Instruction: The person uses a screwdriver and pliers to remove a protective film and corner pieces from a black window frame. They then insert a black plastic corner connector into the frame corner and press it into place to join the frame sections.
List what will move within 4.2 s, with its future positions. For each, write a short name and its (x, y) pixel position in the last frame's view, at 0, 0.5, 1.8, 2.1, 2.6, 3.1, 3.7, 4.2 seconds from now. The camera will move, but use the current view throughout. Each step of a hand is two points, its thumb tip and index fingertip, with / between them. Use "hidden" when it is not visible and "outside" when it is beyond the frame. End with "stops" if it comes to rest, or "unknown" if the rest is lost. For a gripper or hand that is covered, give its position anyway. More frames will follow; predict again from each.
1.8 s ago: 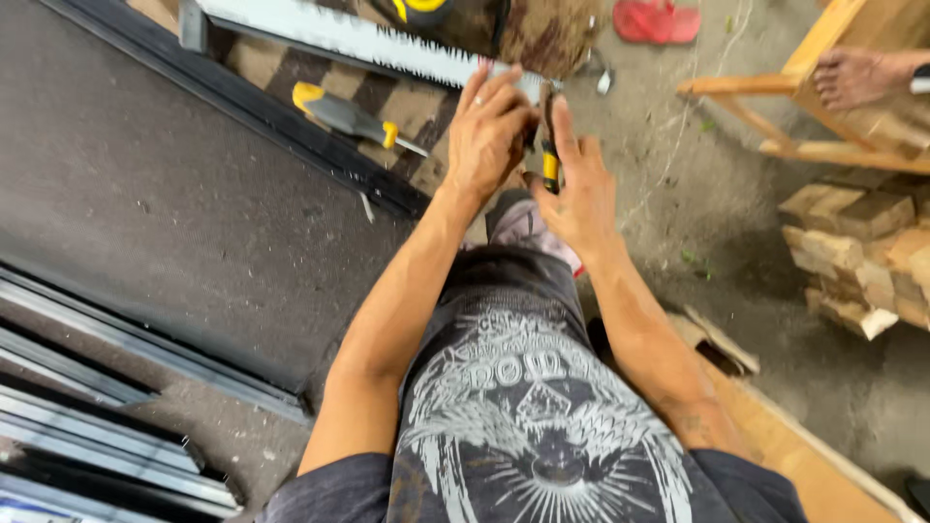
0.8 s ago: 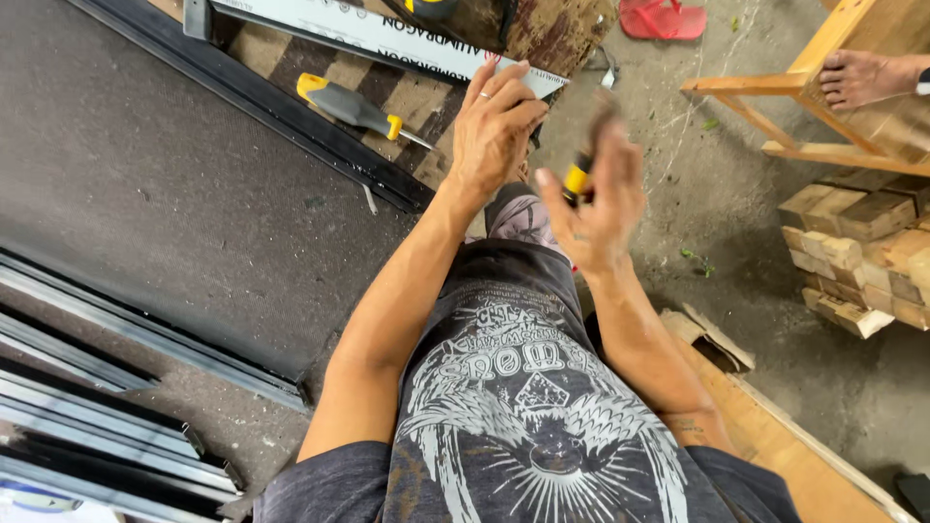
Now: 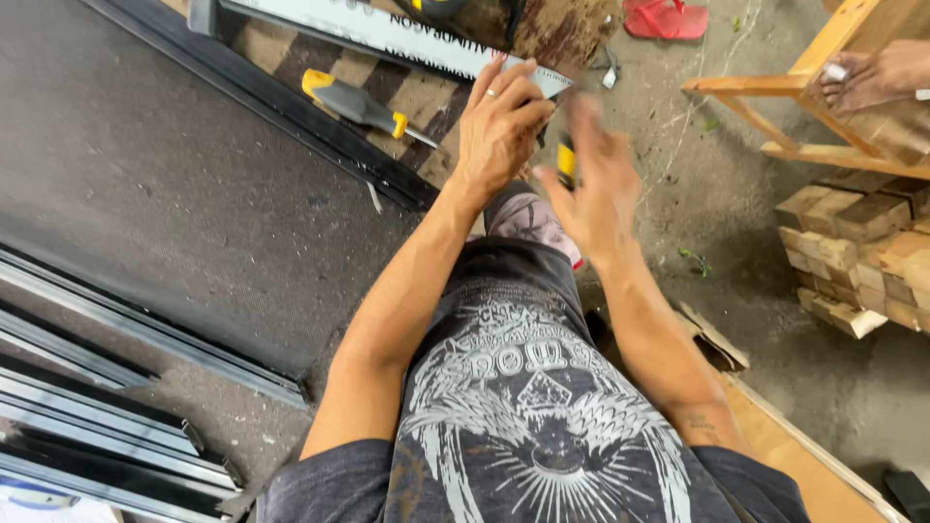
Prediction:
yellow-handled pliers: (567, 138) (614, 175) (586, 136) (601, 142) (581, 160) (585, 114) (580, 159) (516, 84)
short black aluminum frame profile: (389, 36) (388, 23) (384, 42) (381, 39) (366, 60) (353, 53) (354, 78) (350, 127)
black plastic corner connector: hidden hidden (540, 116) (533, 125) (523, 139) (512, 116) (487, 160) (505, 184)
black plastic corner connector: (202, 16) (190, 9) (210, 24) (205, 20) (193, 34) hidden hidden hidden
left hand: (544, 114)/(549, 111) (546, 118)/(550, 111) (550, 127)/(552, 119) (551, 123)/(552, 113) (454, 126)/(452, 95) (450, 111)/(448, 63) (441, 129)/(453, 92) (453, 161)/(453, 140)
right hand: (541, 177)/(603, 107) (549, 168)/(620, 109) (531, 174)/(592, 101) (545, 181)/(627, 116) (559, 183)/(565, 136) (574, 162)/(551, 105) (557, 156)/(542, 139) (525, 126)/(522, 51)

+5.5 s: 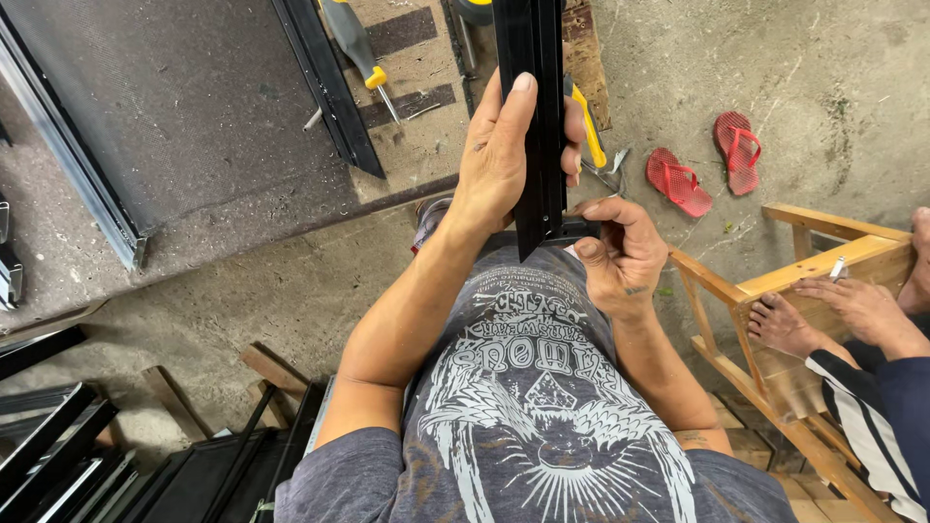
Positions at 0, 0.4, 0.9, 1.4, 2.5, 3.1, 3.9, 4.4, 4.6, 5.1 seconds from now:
yellow-handled pliers: (584, 119) (584, 119) (584, 119) (584, 119) (584, 119) (534, 98) (626, 197) (616, 199) (614, 197) (609, 197)
short black aluminum frame profile: (532, 94) (508, 94) (413, 82) (369, 29) (378, 37) stops
black plastic corner connector: (574, 228) (555, 249) (552, 238) (558, 173) (492, 174) (475, 149) (481, 137) (480, 146) (472, 144) (488, 152)
left hand: (521, 79)/(555, 77) (483, 49)/(528, 46) (395, 34)/(436, 14) (395, 53)/(350, 19) (483, 187)/(474, 159) (372, 141)/(364, 116) (459, 140)/(467, 136) (446, 123)/(472, 122) (448, 132)/(477, 114) (487, 161)/(489, 131)
right hand: (581, 243)/(593, 212) (559, 270)/(573, 240) (565, 257)/(582, 223) (555, 199)/(574, 186) (548, 206)/(545, 195) (548, 155)/(567, 95) (608, 247)/(620, 189) (602, 238)/(614, 187) (600, 236)/(610, 189) (593, 233)/(606, 185)

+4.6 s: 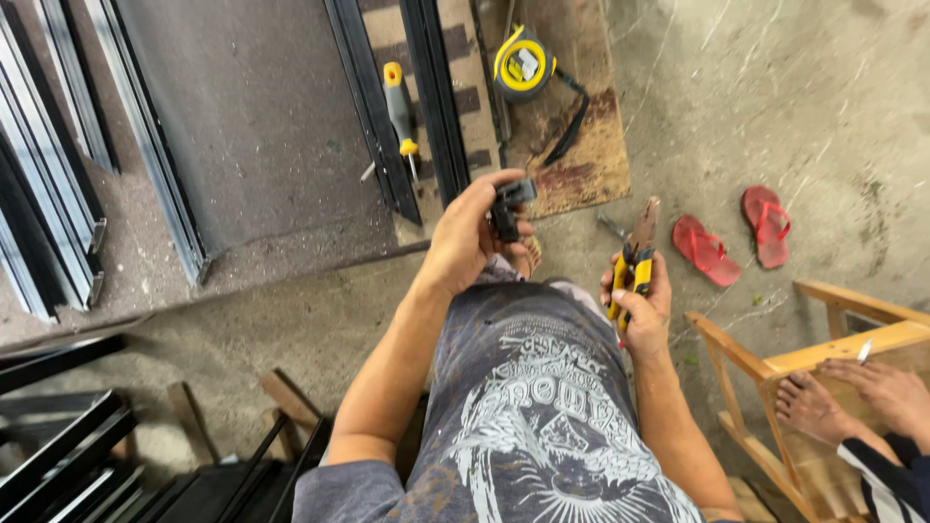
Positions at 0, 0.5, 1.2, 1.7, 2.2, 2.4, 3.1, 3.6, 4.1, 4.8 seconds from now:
yellow-handled pliers: (635, 261) (631, 259) (634, 261) (633, 254) (621, 258) (610, 205) (608, 177) stops
short black aluminum frame profile: (433, 87) (433, 87) (433, 87) (433, 87) (456, 110) (464, 129) (418, 128) (422, 129) (436, 132) (448, 151)
black plastic corner connector: (509, 202) (523, 210) (520, 212) (534, 169) (533, 177) (533, 177) (529, 187) (514, 253) (500, 274) (522, 259)
left hand: (490, 191)/(517, 178) (521, 219)/(526, 192) (531, 235)/(523, 198) (533, 181)/(526, 152) (452, 59)/(404, 18) (465, 49)/(417, 17) (385, 17)/(394, 31) (368, 12)/(386, 19) (391, 22)/(422, 34) (419, 42)/(447, 66)
right hand: (620, 296)/(632, 253) (613, 292)/(628, 250) (613, 291)/(631, 252) (611, 279)/(629, 248) (598, 269)/(635, 232) (586, 237)/(628, 194) (514, 199)/(520, 173) (541, 276)/(540, 284) (533, 286)/(541, 299) (524, 270)/(549, 247)

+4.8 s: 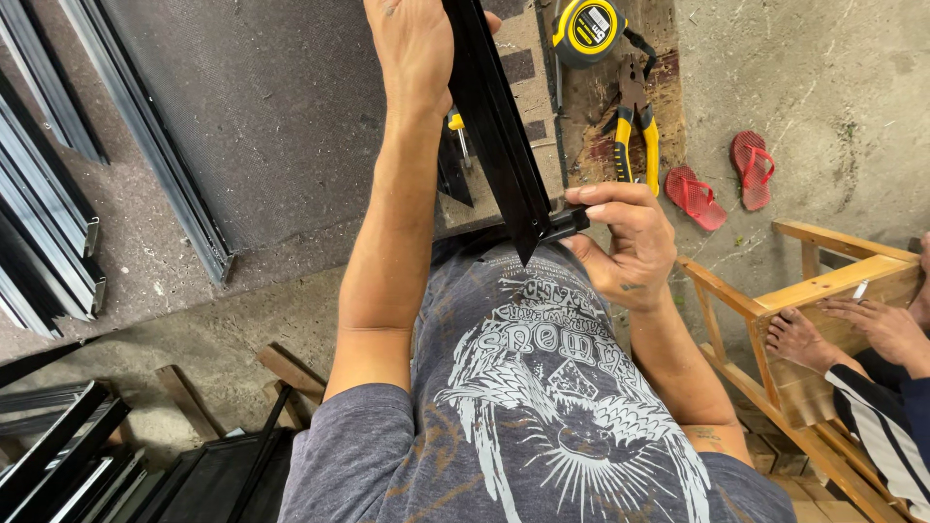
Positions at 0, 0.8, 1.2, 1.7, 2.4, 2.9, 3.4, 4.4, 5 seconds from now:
short black aluminum frame profile: (487, 102) (594, 88) (561, 109) (572, 147) (524, 143) (506, 41) outside (506, 42) (506, 42)
black plastic corner connector: (562, 224) (532, 283) (517, 303) (500, 326) hidden hidden (548, 146) hidden hidden
black plastic corner connector: hidden outside outside outside outside (860, 79) (685, 161) (606, 196) (565, 152)
left hand: outside (548, 192)/(563, 164) (517, 225)/(526, 218) (518, 252)/(530, 244) (497, 262)/(508, 252) (518, 183)/(507, 161) (517, 94)/(504, 74) (575, 201)/(601, 144) (556, 158)/(566, 133)
right hand: (561, 235)/(593, 209) (513, 295)/(526, 272) (515, 326)/(519, 295) (726, 19)/outside outside (860, 105)/(894, 61) (700, 199)/(717, 169) (638, 198)/(626, 184) (612, 162)/(641, 117)

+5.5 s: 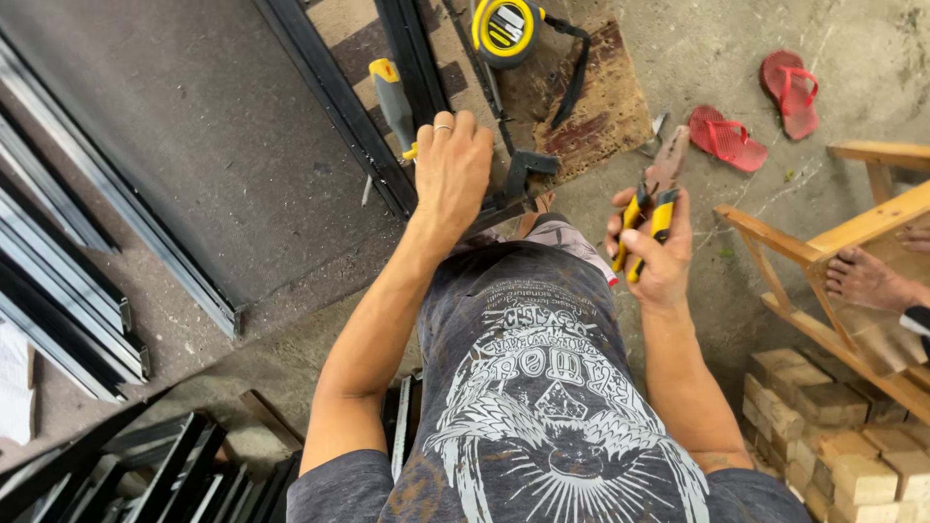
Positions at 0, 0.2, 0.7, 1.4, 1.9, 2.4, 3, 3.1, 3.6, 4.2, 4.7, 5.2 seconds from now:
yellow-handled pliers: (652, 200) (661, 202) (670, 207) (643, 194) (633, 183) (636, 193) (640, 190) (645, 187) (599, 132) stops
black plastic corner connector: (527, 167) (532, 162) (547, 159) (550, 162) (550, 158) (550, 157) (554, 166) (551, 162) (539, 166) (547, 179) (550, 213) (546, 217)
left hand: (481, 146)/(481, 139) (512, 150)/(510, 119) (541, 149)/(545, 139) (533, 159)/(538, 148) (529, 164)/(539, 150) (541, 163)/(542, 151) (542, 154)/(549, 148) (532, 151)/(537, 142) (505, 126)/(515, 99) (515, 196)/(523, 173) (548, 243)/(535, 208) (518, 235)/(529, 207)
right hand: (630, 233)/(655, 177) (622, 236)/(655, 192) (621, 240)/(658, 194) (602, 231)/(632, 182) (593, 228)/(625, 174) (595, 236)/(635, 172) (595, 235)/(634, 177) (594, 230)/(635, 173) (561, 189)/(556, 147) (564, 217)/(562, 184) (551, 248)/(550, 214) (559, 253)/(556, 217)

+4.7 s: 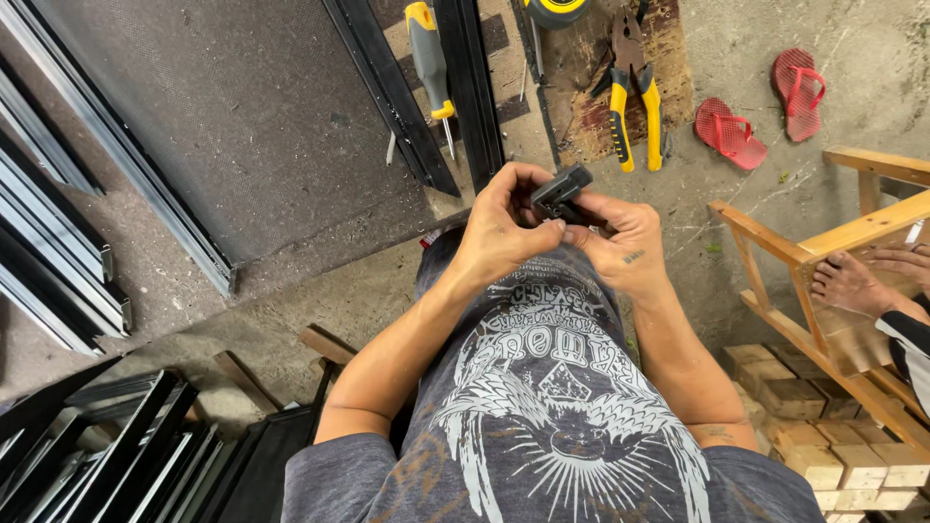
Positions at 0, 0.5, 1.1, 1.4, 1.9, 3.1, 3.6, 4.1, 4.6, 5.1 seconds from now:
short black aluminum frame profile: (468, 73) (468, 73) (468, 73) (481, 66) (456, 100) (557, 173) (573, 203) (594, 222) (575, 212) (323, 185)
black plastic corner connector: hidden (515, 180) (515, 180) (518, 178) (480, 278) hidden hidden hidden hidden (462, 336)
black plastic corner connector: (561, 195) (556, 199) (597, 191) (618, 173) (623, 175) outside (720, 24) (764, 79) (749, 50) outside
left hand: (560, 224)/(550, 187) (533, 212)/(546, 184) (478, 35)/outside outside (478, 64)/outside (560, 226)/(516, 126) (564, 241)/(533, 157) (569, 256)/(540, 192) (566, 266)/(529, 171) (404, 244)/(395, 203)
right hand: (561, 230)/(563, 195) (568, 235)/(569, 199) (584, 227)/(619, 155) (591, 224)/(655, 138) (587, 229)/(661, 132) outside (765, 53)/(764, 19) (876, 124)/(809, 51) (748, 142)/outside (502, 194)/(493, 151)

